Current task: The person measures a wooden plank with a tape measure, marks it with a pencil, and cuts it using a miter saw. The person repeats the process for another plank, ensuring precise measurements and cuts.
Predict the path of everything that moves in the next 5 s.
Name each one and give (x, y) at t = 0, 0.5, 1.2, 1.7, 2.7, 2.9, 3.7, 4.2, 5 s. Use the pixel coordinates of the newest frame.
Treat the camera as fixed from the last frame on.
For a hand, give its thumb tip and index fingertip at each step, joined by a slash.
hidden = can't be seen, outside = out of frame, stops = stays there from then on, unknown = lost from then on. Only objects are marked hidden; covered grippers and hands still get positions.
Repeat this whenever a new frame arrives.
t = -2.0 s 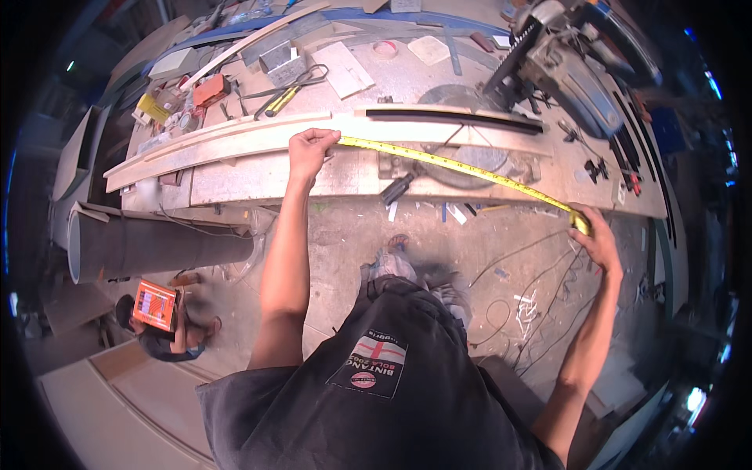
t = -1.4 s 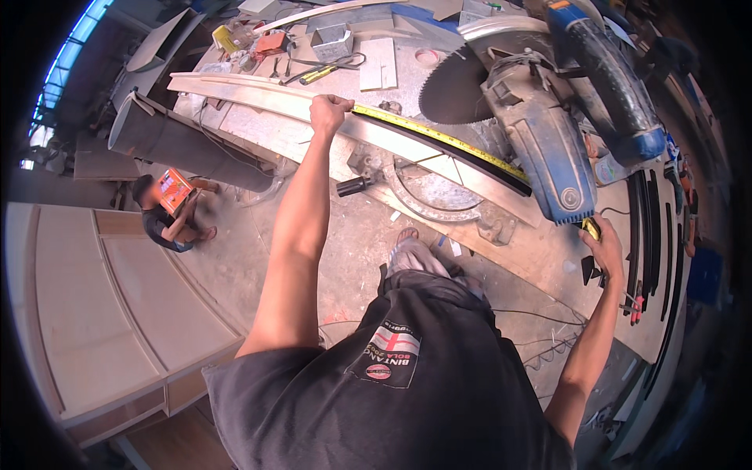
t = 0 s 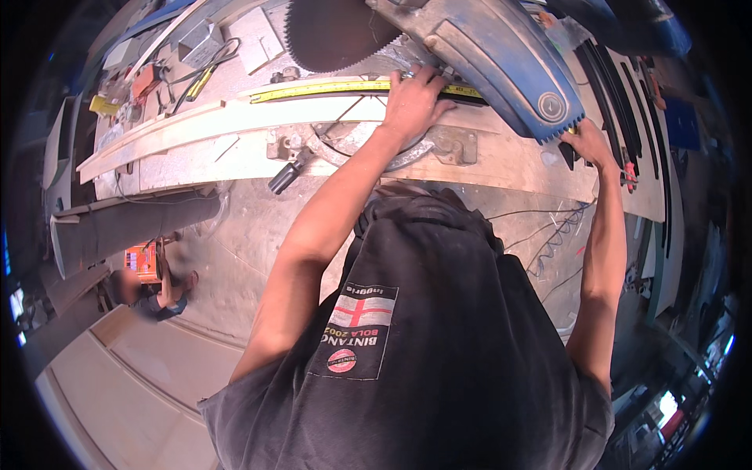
yellow tape measure: (569, 132) (566, 123) (560, 125) (513, 111) (503, 107) (504, 108) (498, 102) (493, 104) (486, 104)
left hand: (451, 105)/(444, 84) (447, 100)/(441, 84) (441, 100)/(435, 87) (443, 93)/(436, 77) (460, 94)/(429, 65) (466, 95)/(426, 70) (462, 91)/(427, 62) (438, 81)/(424, 58) (424, 84)/(412, 63)
right hand: (557, 135)/(557, 113) (560, 133)/(554, 110) (553, 135)/(546, 112) (503, 122)/(508, 97) (490, 116)/(508, 89) (489, 114)/(509, 86) (476, 122)/(484, 125) (471, 116)/(480, 116) (468, 116)/(476, 116)

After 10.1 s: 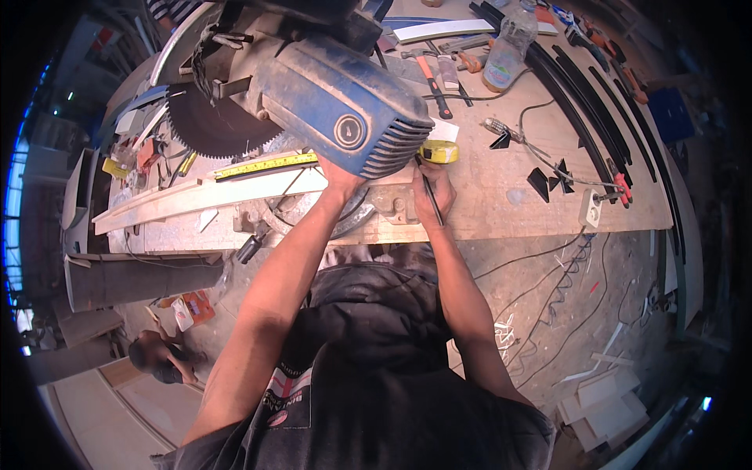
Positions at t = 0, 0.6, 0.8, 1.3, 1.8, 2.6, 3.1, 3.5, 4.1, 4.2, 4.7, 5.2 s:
yellow tape measure: (439, 152) (432, 161) (429, 163) (427, 174) (427, 238) (465, 191) stops
black trim strip: (308, 164) (308, 164) (308, 164) (308, 164) (308, 164) (291, 163) (255, 194) (239, 188) stops
black pencil: (431, 194) (442, 162) (441, 165) (438, 175) (450, 252) (468, 193) (459, 158) stops
left hand: (372, 151)/(362, 130) (379, 165)/(376, 145) (367, 164)/(364, 145) (336, 170)/(332, 154) (370, 241)/(375, 228) (283, 182)/(277, 162) (262, 200)/(263, 191) (233, 187)/(233, 181) (270, 200)/(263, 160) (269, 197)/(265, 159) (263, 199)/(264, 175) (252, 199)/(253, 176)
right hand: (415, 170)/(423, 169) (424, 169)/(425, 140) (426, 172)/(424, 142) (417, 173)/(414, 142) (422, 248)/(419, 211) (456, 212)/(471, 161) (411, 267)/(451, 257) (343, 272)/(372, 259) (341, 296)/(363, 290) (336, 297)/(357, 292) (315, 271)/(334, 268) (332, 188)/(350, 187)

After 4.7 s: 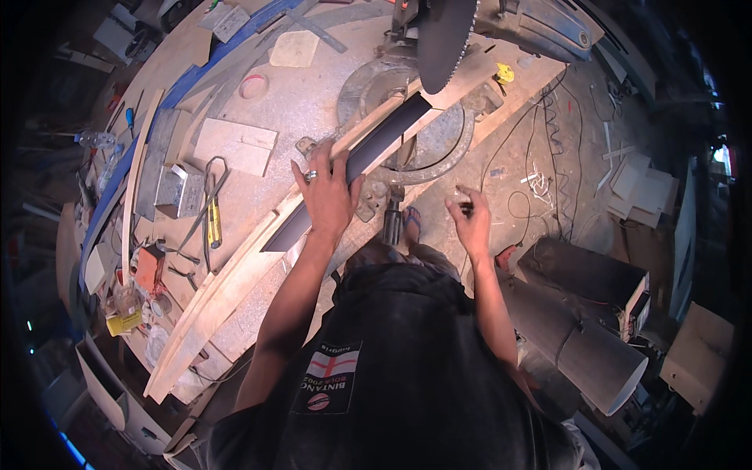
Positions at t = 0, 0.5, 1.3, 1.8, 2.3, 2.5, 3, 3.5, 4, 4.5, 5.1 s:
black trim strip: (351, 164) (349, 169) (330, 139) (324, 133) (321, 120) (324, 119) (318, 123) (318, 121) (306, 134) (297, 147) (308, 191)
blue and grey miter saw: (464, 23) (464, 23) (464, 23) (464, 23) (464, 23) (464, 23) (464, 23) (470, 21) (471, 75) (461, 90) (448, 77)
left hand: (359, 177)/(346, 152) (345, 187)/(331, 164) (347, 188)/(328, 159) (392, 160)/(362, 126) (392, 162)/(363, 128) (393, 162)/(362, 129) (390, 156)/(363, 125) (391, 157)/(363, 126) (394, 156)/(366, 124) (396, 153)/(369, 122) (396, 147)/(366, 121)
right hand: (449, 202)/(460, 188) (416, 123)/(427, 115) (418, 128)/(425, 121) (421, 132)/(427, 124) (421, 134)/(426, 128) (421, 138)/(426, 131) (587, 7)/outside (595, 59)/(591, 10) (534, 162)/(529, 110) (510, 184)/(515, 147) (511, 149)/(501, 105)

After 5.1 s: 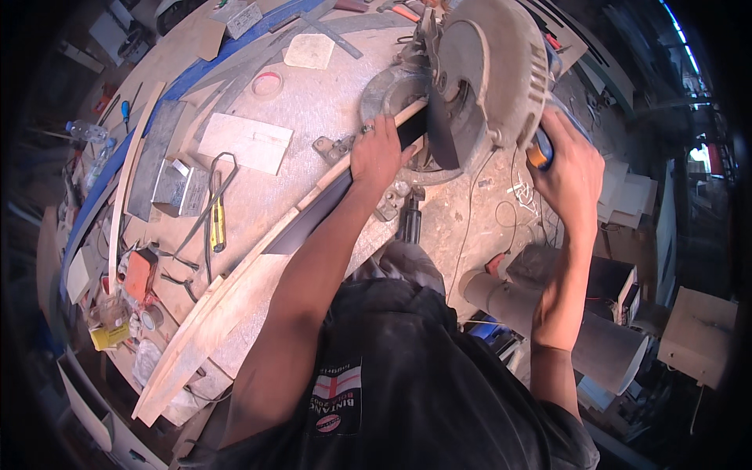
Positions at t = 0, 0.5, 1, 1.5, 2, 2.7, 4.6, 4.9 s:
black trim strip: (347, 181) (344, 180) (347, 187) (346, 184) (338, 188) (329, 190) (353, 190) (353, 188)
blue and grey miter saw: (484, 82) (483, 81) (484, 85) (475, 80) (479, 80) (473, 85) (511, 42) (498, 63)
left hand: (412, 150)/(384, 124) (408, 146)/(384, 120) (411, 148)/(385, 120) (410, 150)/(384, 117) (392, 157)/(371, 117) (394, 155)/(368, 123) (400, 172)/(375, 134) (401, 170)/(377, 132)
right hand: (537, 146)/(532, 108) (533, 148)/(533, 109) (538, 157)/(536, 116) (526, 156)/(523, 112) (518, 150)/(517, 100) (513, 150)/(534, 117) (605, 62)/(600, 18) (553, 134)/(575, 101)

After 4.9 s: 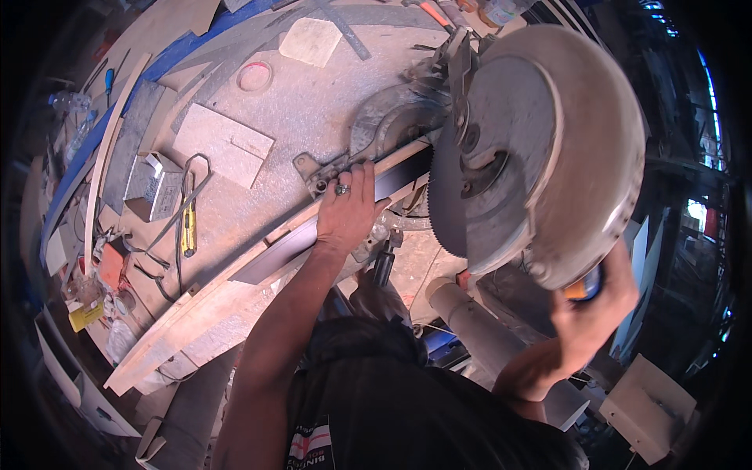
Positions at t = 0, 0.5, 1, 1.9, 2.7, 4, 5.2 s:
black trim strip: (329, 216) (326, 220) (319, 219) (310, 206) (306, 204) (321, 207) (319, 208)
blue and grey miter saw: (529, 159) (508, 177) (507, 169) (509, 218) (508, 190) (508, 166) (500, 165)
left hand: (384, 203)/(366, 159) (387, 202)/(369, 160) (386, 194)/(369, 154) (383, 182)/(362, 144) (381, 180)/(361, 144) (388, 187)/(370, 144) (389, 187)/(370, 145)
right hand: (553, 262)/(596, 229) (519, 277)/(554, 253) (517, 268)/(558, 238) (571, 259)/(584, 219) (583, 216)/(595, 203) (543, 244)/(559, 224) (532, 247)/(548, 229)

